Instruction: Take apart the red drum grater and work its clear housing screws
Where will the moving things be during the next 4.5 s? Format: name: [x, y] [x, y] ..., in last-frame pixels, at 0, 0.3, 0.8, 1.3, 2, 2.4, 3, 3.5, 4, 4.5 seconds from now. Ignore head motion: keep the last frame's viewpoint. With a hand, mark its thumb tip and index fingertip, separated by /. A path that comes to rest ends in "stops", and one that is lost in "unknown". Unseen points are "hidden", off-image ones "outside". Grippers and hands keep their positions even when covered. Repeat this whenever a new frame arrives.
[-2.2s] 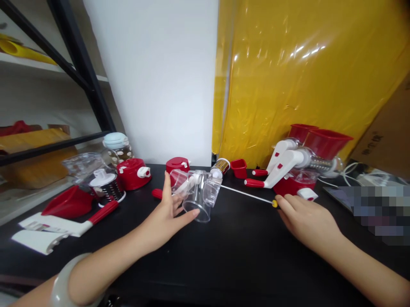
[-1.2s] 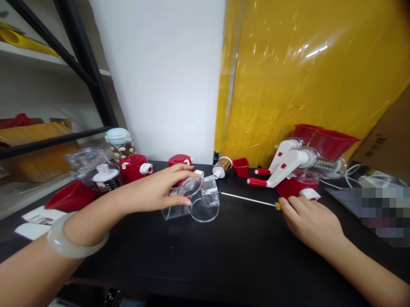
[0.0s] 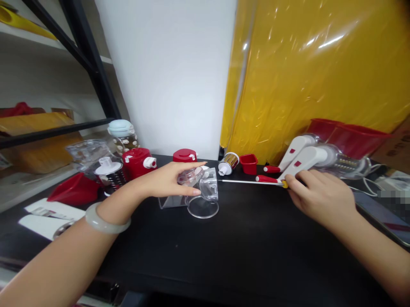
clear plastic grater housing: [195, 189] [198, 191] [202, 191] stops
black and yellow screwdriver: [283, 183] [281, 186] [287, 188] [285, 190] [289, 183] [289, 184] [291, 187] [288, 187] [289, 185] [286, 187]
left hand: [198, 193]/[206, 164] [201, 198]/[209, 165] [203, 199]/[211, 165] stops
right hand: [287, 182]/[287, 180] [285, 185]/[285, 183] [284, 191]/[288, 183] [288, 191]/[293, 179] [301, 188]/[291, 171] unknown

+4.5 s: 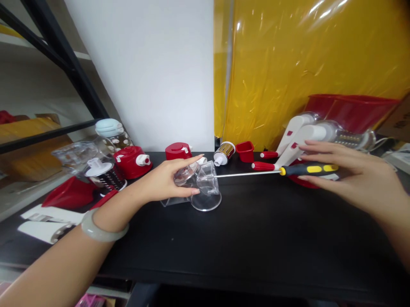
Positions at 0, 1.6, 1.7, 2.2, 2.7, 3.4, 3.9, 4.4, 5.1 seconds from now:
right hand: [303, 174]/[300, 157] [317, 166]/[321, 153] [310, 170]/[322, 150] [330, 151]/[320, 156] [319, 165]/[323, 147] [328, 160]/[326, 148] [325, 156]/[319, 152] [320, 154]/[306, 165] [314, 161]/[319, 147]

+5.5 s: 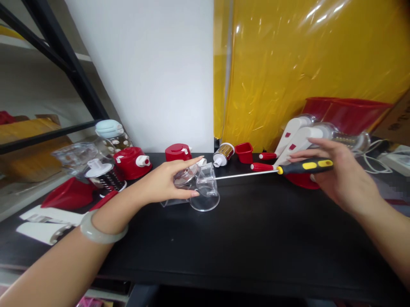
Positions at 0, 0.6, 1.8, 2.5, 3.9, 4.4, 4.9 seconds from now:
right hand: [337, 149]/[312, 141] [309, 170]/[317, 153] [319, 158]/[305, 159] [324, 155]/[306, 158] [324, 151]/[304, 147] [309, 167]/[309, 153] unknown

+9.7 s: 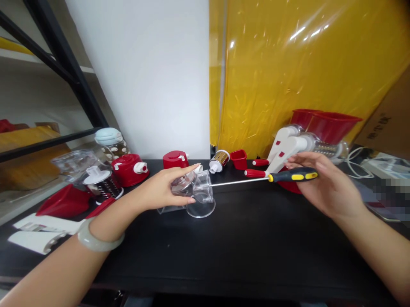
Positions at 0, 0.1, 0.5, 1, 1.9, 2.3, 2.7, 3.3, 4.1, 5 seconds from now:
clear plastic grater housing: [193, 191] [193, 190] [193, 191] [193, 191] [193, 191] [193, 191] [193, 191] [193, 191] [193, 191] [182, 189]
black and yellow screwdriver: [269, 178] [268, 179] [268, 180] [270, 175] [269, 177] [270, 176] [269, 175] [267, 179] [267, 178] [256, 184]
right hand: [311, 164]/[302, 159] [312, 161]/[295, 162] [292, 173]/[291, 172] [289, 178]/[294, 159] [310, 164]/[295, 166] [312, 168]/[300, 162] [301, 170]/[298, 164] [298, 167]/[289, 173] [302, 163]/[290, 167] [281, 188]/[271, 178]

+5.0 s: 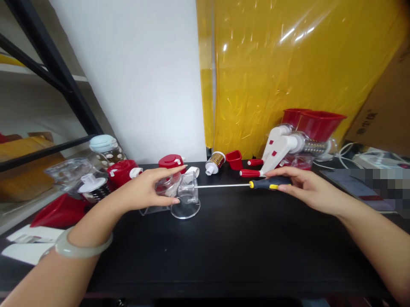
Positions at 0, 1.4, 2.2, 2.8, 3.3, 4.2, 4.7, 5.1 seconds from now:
black and yellow screwdriver: [250, 184] [256, 182] [258, 182] [259, 182] [259, 181] [257, 183] stops

